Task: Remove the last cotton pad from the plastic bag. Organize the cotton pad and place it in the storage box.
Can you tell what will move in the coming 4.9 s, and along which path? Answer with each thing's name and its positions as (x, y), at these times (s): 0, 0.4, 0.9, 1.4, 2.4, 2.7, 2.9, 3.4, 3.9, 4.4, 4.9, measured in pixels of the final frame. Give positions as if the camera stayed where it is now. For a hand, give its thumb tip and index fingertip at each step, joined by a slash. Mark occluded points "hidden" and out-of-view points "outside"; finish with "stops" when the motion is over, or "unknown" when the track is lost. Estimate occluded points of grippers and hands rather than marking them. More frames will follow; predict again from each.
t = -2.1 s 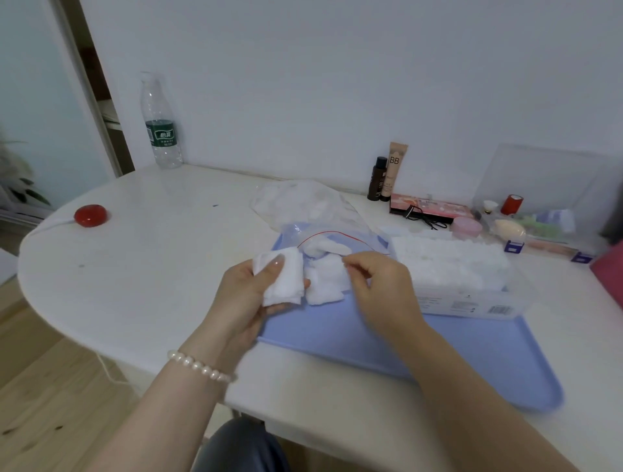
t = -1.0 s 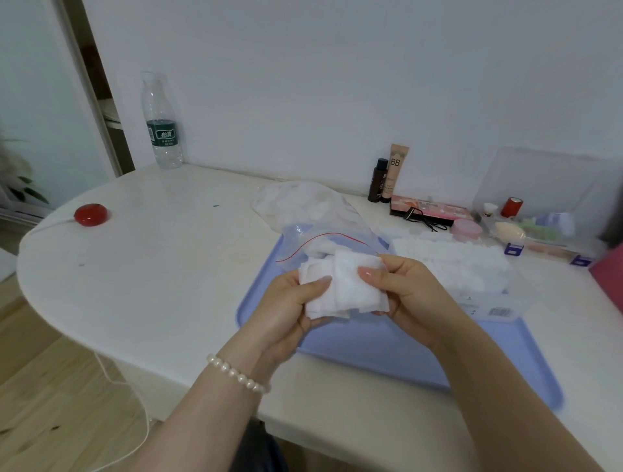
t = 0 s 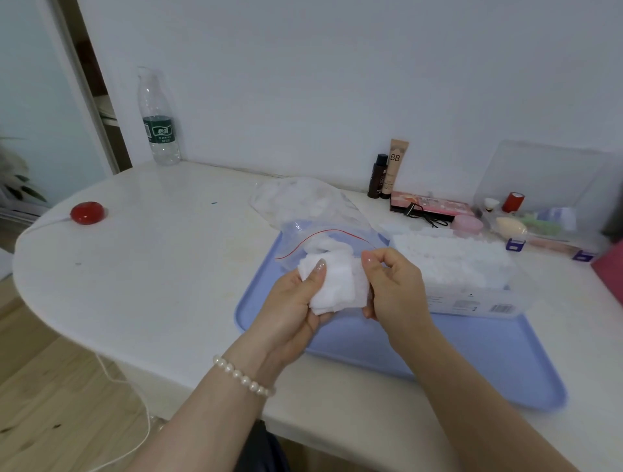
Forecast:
stack of white cotton pads: (331, 283) (332, 284) (330, 284) (328, 282) (292, 276) (289, 274) (292, 275) (300, 278) (321, 281) (311, 274) (296, 277)
white cotton pad: (350, 281) (380, 265) (336, 282) (331, 280) hidden hidden hidden hidden hidden hidden hidden
white cotton pad: hidden hidden hidden hidden (329, 272) (339, 271) (345, 277) (334, 289) (324, 279) (311, 273) hidden
left hand: (325, 264)/(342, 261) (329, 268)/(341, 264) (330, 272)/(352, 264) (344, 275)/(351, 267) (293, 263)/(303, 257) (290, 262)/(298, 254) (293, 263)/(301, 256) (310, 267)/(322, 261) (327, 272)/(346, 260) (317, 266)/(325, 253) (309, 267)/(305, 260)
right hand: (367, 251)/(361, 270) (394, 232)/(385, 252) (358, 249)/(349, 260) (351, 250)/(347, 259) (339, 284)/(333, 275) (357, 266)/(348, 255) (367, 258)/(358, 245) (326, 278)/(341, 243) (325, 250)/(329, 231) (352, 248)/(341, 233) (325, 272)/(329, 271)

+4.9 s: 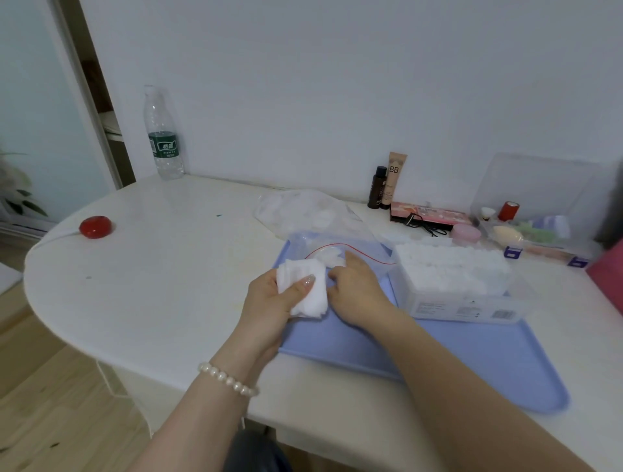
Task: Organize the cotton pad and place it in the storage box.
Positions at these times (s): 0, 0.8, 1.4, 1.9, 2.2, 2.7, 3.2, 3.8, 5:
stack of white cotton pads: (304, 287) (312, 283) (312, 281) (326, 285) (328, 284) (320, 281) (308, 276) (312, 277) (340, 293)
white cotton pad: (331, 258) (347, 280) (350, 291) (327, 284) (328, 284) (320, 280) hidden hidden hidden
white cotton pad: hidden (329, 252) (329, 252) (329, 252) (329, 252) hidden hidden (361, 263) (339, 291)
left hand: (317, 277)/(312, 270) (324, 268)/(328, 265) (342, 280)/(324, 268) (328, 276)/(340, 266) (317, 259)/(344, 264) (317, 265)/(333, 264) (297, 258)/(303, 254) (307, 261)/(315, 254) (359, 308)/(359, 287)
right hand: (331, 282)/(334, 280) (352, 274)/(339, 276) (347, 276)/(348, 286) (337, 269)/(335, 283) (334, 269)/(345, 291) (358, 259)/(356, 301) (302, 266)/(311, 258) (370, 250)/(367, 274) (370, 244)/(378, 268)

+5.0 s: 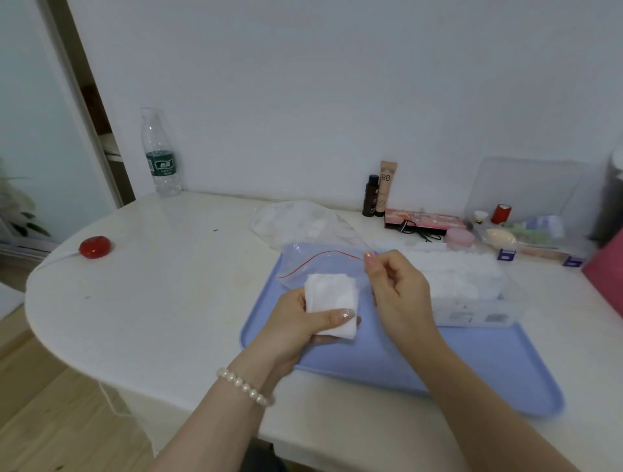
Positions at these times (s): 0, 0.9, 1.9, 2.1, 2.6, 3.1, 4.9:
stack of white cotton pads: (331, 304) (493, 266) hidden hidden hidden hidden hidden
left hand: (350, 318)/(350, 297) (473, 291)/(472, 281) (469, 293)/(463, 285) (472, 295)/(465, 261) (485, 311)/(486, 262) (494, 319)/(506, 269) unknown
right hand: (357, 254)/(367, 277) (485, 262)/(505, 250) (481, 289)/(477, 281) (469, 286)/(481, 287) (503, 278)/(492, 290) (536, 254)/(507, 249) unknown

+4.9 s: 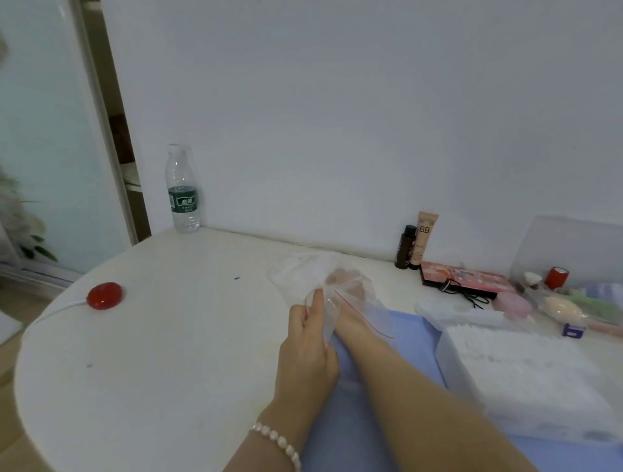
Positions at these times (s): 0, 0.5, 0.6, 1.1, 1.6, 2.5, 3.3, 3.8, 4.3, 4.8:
clear zip bag with red seal: hidden (339, 309) (346, 311) (331, 309) (292, 300) (394, 285) (369, 287) (365, 295) stops
loose bunch of white cotton pads: hidden hidden hidden hidden hidden hidden (386, 340) (393, 367) (399, 369) (412, 361)

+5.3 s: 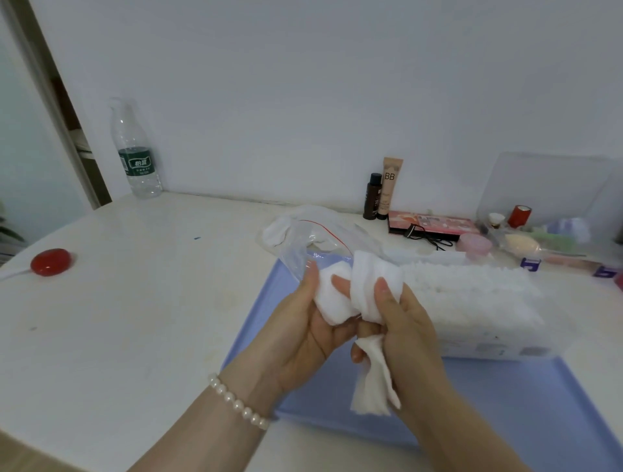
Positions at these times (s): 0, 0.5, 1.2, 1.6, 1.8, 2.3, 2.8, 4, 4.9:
loose bunch of white cotton pads: (358, 292) (351, 294) (351, 293) (348, 302) (345, 300) (341, 299) (347, 304) (323, 291) (298, 277)
left hand: (325, 261)/(369, 282) (366, 346)/(387, 309) (315, 251)/(380, 279) (330, 266)/(380, 290) (364, 294)/(383, 307) (352, 292)/(373, 299) (387, 342)/(387, 309) (331, 287)/(343, 279) (302, 270)/(318, 265)
right hand: (375, 277)/(354, 277) (356, 284)/(360, 310) (373, 273)/(362, 295) (349, 291)/(347, 310) (345, 291)/(368, 323) (405, 262)/(386, 307) (392, 260)/(374, 275) (367, 290)/(388, 294) (376, 279)/(378, 303)

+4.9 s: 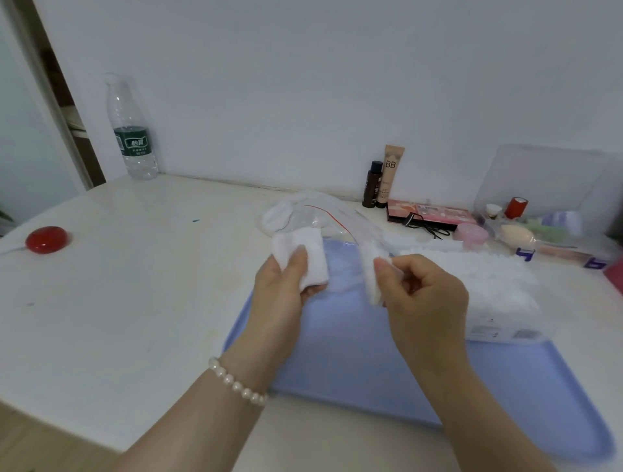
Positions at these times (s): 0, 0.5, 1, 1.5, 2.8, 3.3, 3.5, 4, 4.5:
loose bunch of white cotton pads: (301, 258) (332, 271) (349, 280) (341, 272) (336, 271) (336, 272) (329, 270) (341, 274) (327, 272)
left hand: (305, 251)/(321, 247) (334, 263)/(356, 255) (350, 279)/(368, 280) (327, 253)/(353, 258) (348, 289)/(350, 261) (350, 290)/(354, 263) (346, 291)/(350, 263) (354, 296)/(356, 273) (336, 271)/(348, 263)
right hand: (379, 261)/(381, 284) (394, 250)/(388, 270) (377, 259)/(375, 265) (367, 278)/(376, 256) (401, 262)/(380, 265) (356, 278)/(373, 275) (360, 285)/(361, 283) (361, 269)/(385, 286) (382, 256)/(377, 254)

